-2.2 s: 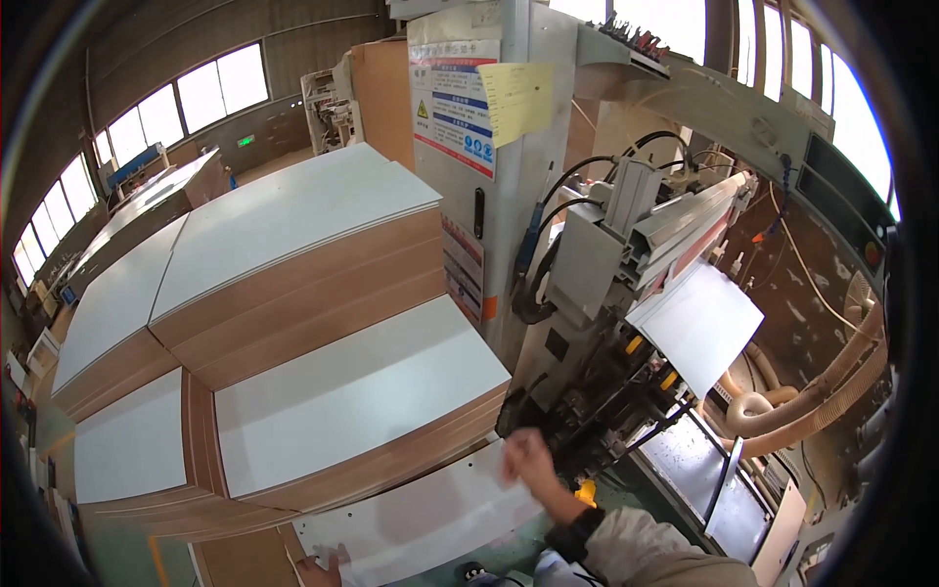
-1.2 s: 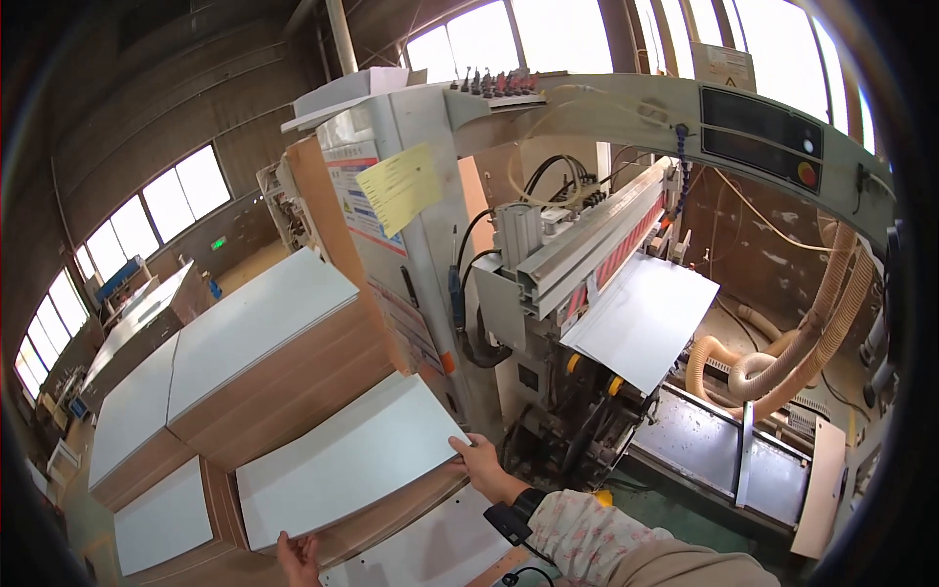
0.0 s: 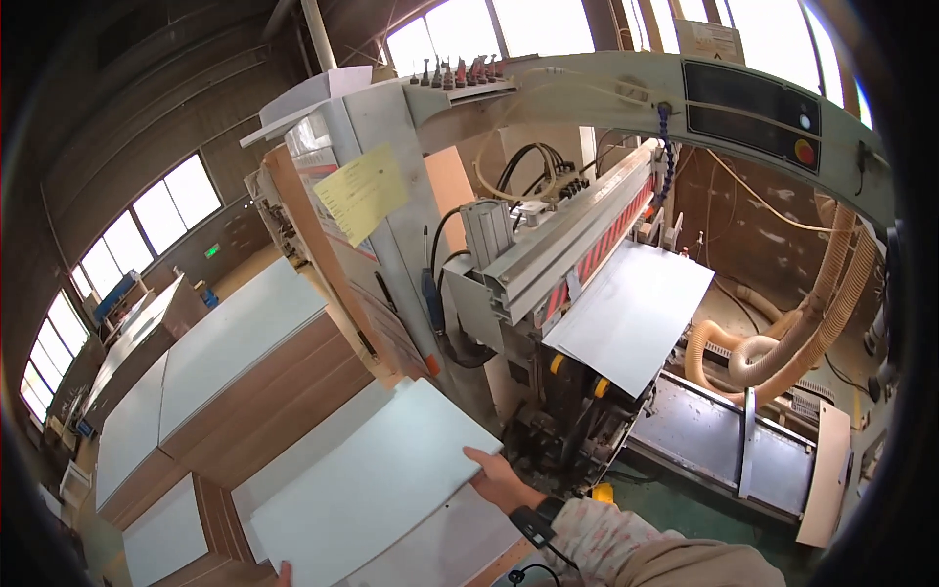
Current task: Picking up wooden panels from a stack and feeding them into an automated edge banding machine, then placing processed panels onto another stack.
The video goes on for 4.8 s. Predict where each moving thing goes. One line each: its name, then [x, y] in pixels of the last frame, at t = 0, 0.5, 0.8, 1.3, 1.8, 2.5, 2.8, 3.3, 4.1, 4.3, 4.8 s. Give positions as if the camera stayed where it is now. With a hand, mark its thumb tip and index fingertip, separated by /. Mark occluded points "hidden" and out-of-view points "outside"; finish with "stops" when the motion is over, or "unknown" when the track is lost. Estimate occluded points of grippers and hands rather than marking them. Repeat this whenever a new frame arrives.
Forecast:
white laminated wooden panel: [374, 487] [439, 478] [390, 485] [517, 455] [630, 333] [609, 320] [604, 316] [612, 309] [622, 297] [618, 296] [612, 294]
left hand: [294, 583]/[296, 573] [328, 567]/[315, 561] [300, 575]/[307, 569] [382, 562]/[364, 554] [572, 424]/[546, 428] [565, 405]/[556, 409] [552, 387]/[556, 394] [572, 346]/[569, 346] [611, 402]/[580, 379] [607, 398]/[578, 377] [569, 372]/[569, 372]
right hand: [469, 457]/[463, 447] [544, 460]/[530, 449] [498, 450]/[485, 441] [647, 435]/[628, 429] [724, 310]/[706, 306] [667, 282]/[661, 280] [654, 283]/[658, 280] [658, 272]/[663, 282] [653, 310]/[654, 306] [649, 307]/[652, 303] [646, 316]/[651, 307]

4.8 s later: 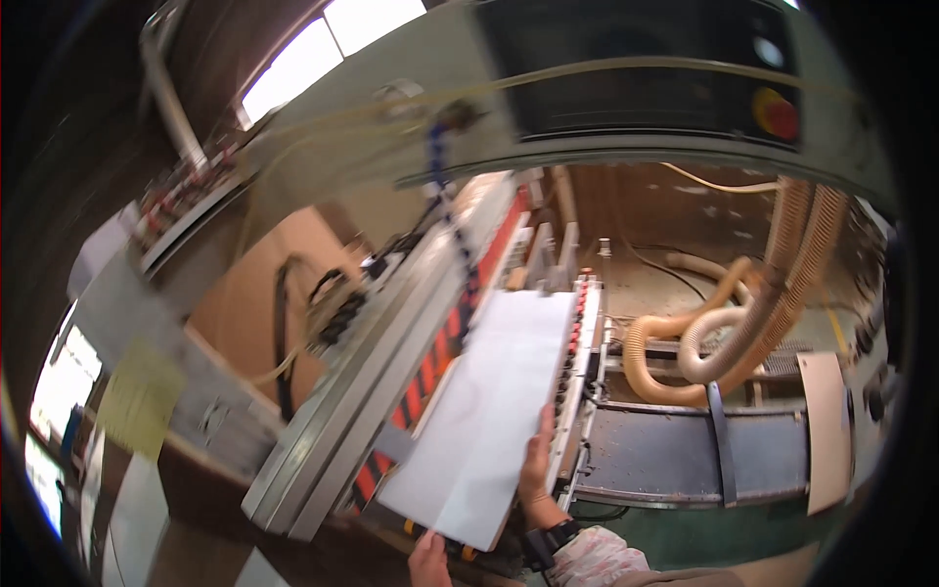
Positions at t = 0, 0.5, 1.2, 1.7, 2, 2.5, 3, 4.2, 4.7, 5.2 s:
white laminated wooden panel: hidden hidden hidden hidden hidden hidden hidden [482, 406] [628, 461] [698, 467]
white laminated wooden panel: [481, 414] [487, 420] [487, 420] [487, 420] [487, 420] [503, 396] [504, 397] [491, 380] [504, 393] [499, 397]
left hand: [434, 535]/[440, 526] outside unknown
right hand: [535, 435]/[548, 409] [564, 415]/[575, 393] [561, 411]/[576, 392] [553, 443]/[565, 426] [615, 472]/[608, 473] [628, 496]/[619, 497] [621, 503]/[612, 504] [523, 391]/[519, 389] [682, 480]/[675, 469] [759, 482]/[745, 466]

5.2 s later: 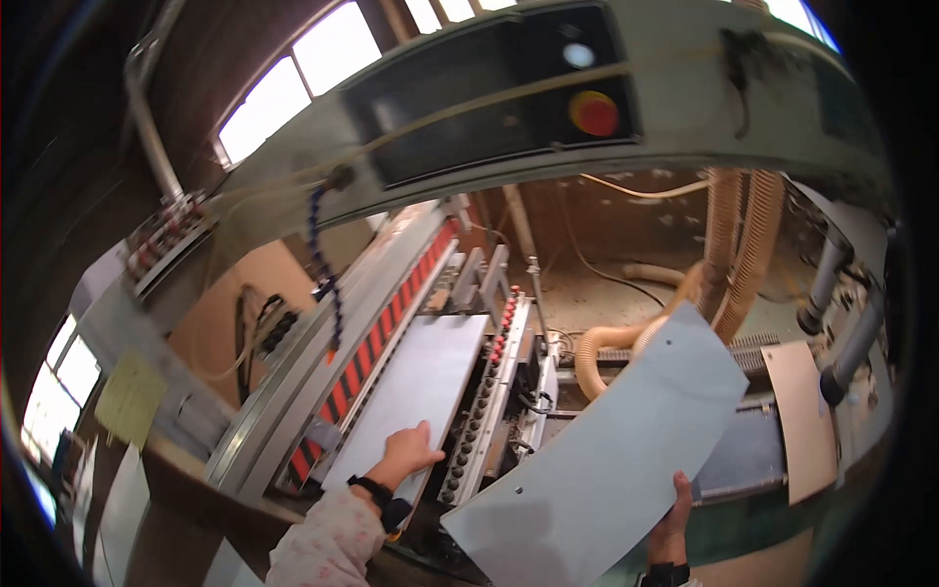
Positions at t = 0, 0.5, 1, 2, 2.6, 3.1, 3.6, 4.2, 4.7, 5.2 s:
white laminated wooden panel: [616, 462] [481, 495] outside outside stops
white laminated wooden panel: [415, 399] [404, 423] [404, 423] [404, 423] [404, 423] [404, 423] [404, 423] hidden hidden hidden
white laminated wooden panel: outside outside outside outside outside outside outside [409, 434] [408, 410] [408, 407]
left hand: [441, 455]/[423, 438] outside outside outside outside outside outside [360, 541]/[368, 541] [369, 505]/[374, 508] [347, 507]/[357, 507]
right hand: [679, 475]/[666, 459] [566, 495]/[550, 480] outside [278, 581]/[282, 572] outside outside [410, 579]/[404, 569] [434, 437]/[464, 420] [426, 410]/[464, 398] [489, 373]/[503, 364]

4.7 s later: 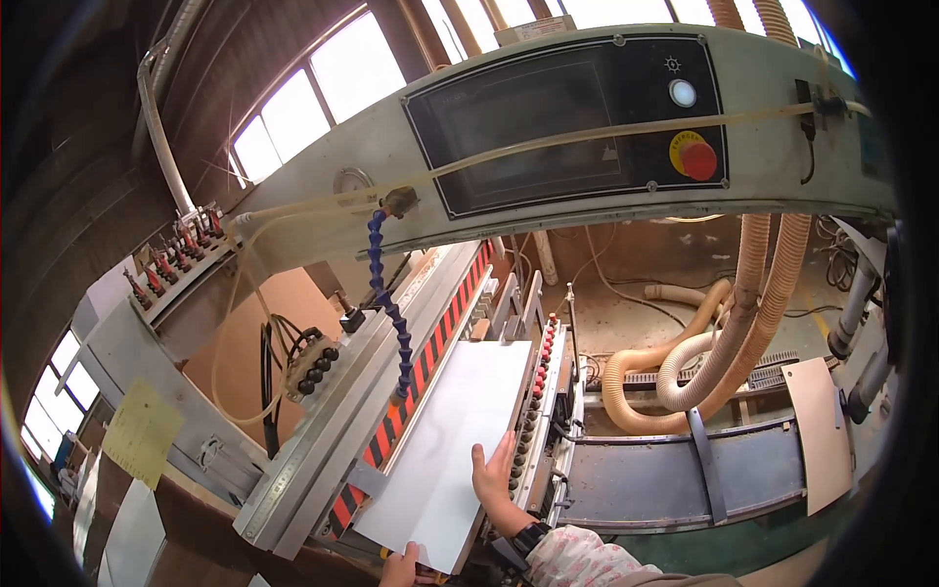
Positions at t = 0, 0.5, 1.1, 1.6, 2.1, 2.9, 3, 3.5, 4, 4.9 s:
left hand: [411, 545]/[414, 546] [392, 551]/[402, 550] [392, 554]/[400, 543] outside outside outside outside outside [447, 546]/[437, 532] [480, 476]/[461, 465]
right hand: [475, 448]/[512, 434] [539, 408]/[550, 396] [531, 403]/[534, 391] [513, 483]/[508, 462] [407, 581]/[399, 564] outside outside outside [570, 554]/[563, 554] [507, 486]/[495, 492]

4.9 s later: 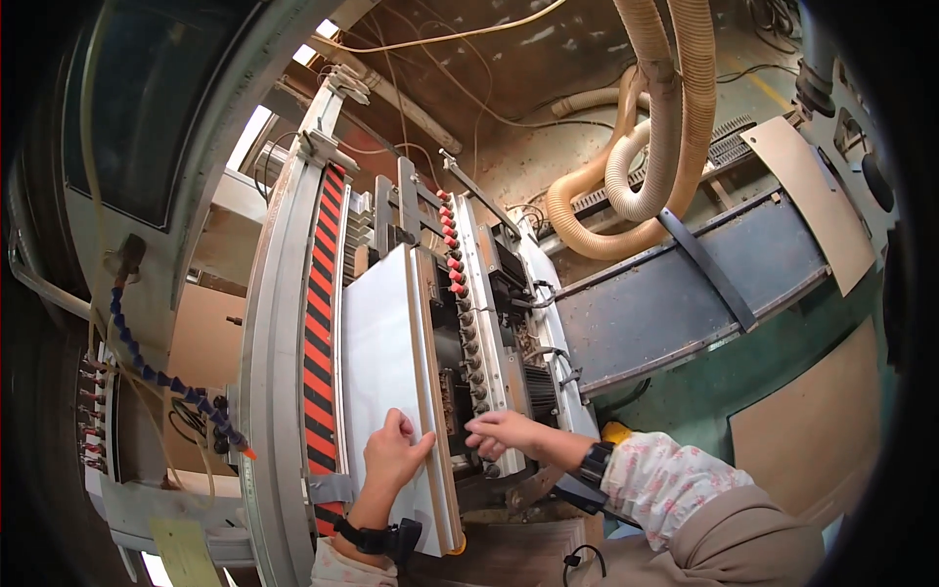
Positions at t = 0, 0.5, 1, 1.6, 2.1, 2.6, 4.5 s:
white laminated wooden panel: hidden [395, 396] [414, 400] [390, 397] [401, 395] [617, 359] outside
white laminated wooden panel: [386, 393] [352, 393] [381, 393] [347, 398] [353, 404] [405, 397] [403, 423]
left hand: [430, 435]/[404, 433] [357, 442]/[335, 440] [417, 441]/[395, 440] [360, 441]/[341, 438] [355, 437]/[337, 441] [454, 428]/[438, 430] outside
right hand: [473, 422]/[470, 430] [410, 380]/[428, 386] [405, 390]/[420, 382] [420, 387]/[418, 385] [420, 377]/[428, 370] [683, 365]/[667, 347] outside

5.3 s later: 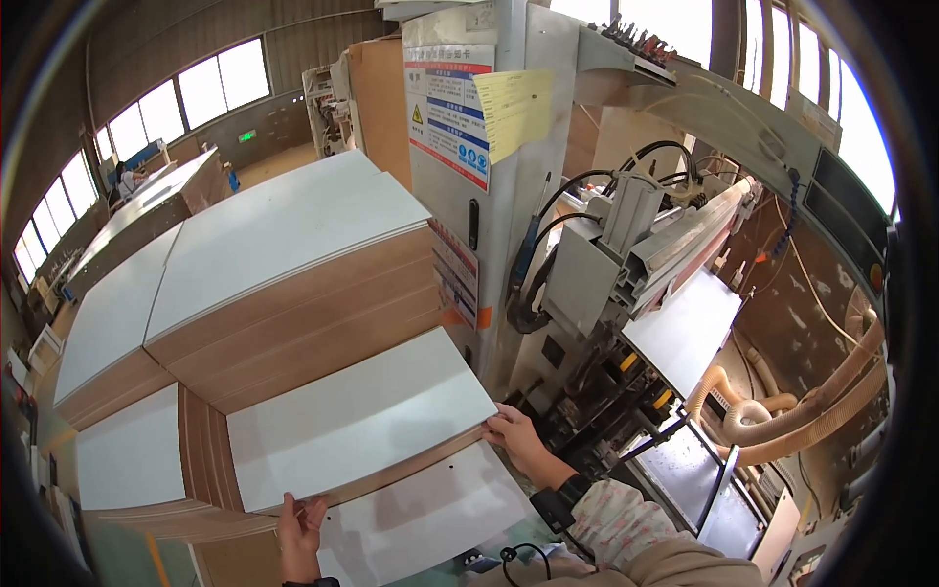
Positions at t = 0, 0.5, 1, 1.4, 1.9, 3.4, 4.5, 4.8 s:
white laminated wooden panel: [361, 421] [390, 436] [606, 422] [662, 362] [672, 320] [684, 322] stops
left hand: [282, 493]/[301, 502] [291, 517]/[304, 513] [465, 513]/[446, 501] [599, 412]/[581, 412] [634, 376]/[633, 380] [629, 393]/[620, 395] [639, 402]/[640, 406] [614, 438]/[617, 442]
right hand: [492, 418]/[488, 407] [513, 440]/[501, 437] [710, 415]/[697, 410] [708, 371]/[716, 374] [704, 325]/[715, 335] [723, 346]/[724, 342] [708, 338]/[721, 341] [707, 337]/[719, 341]

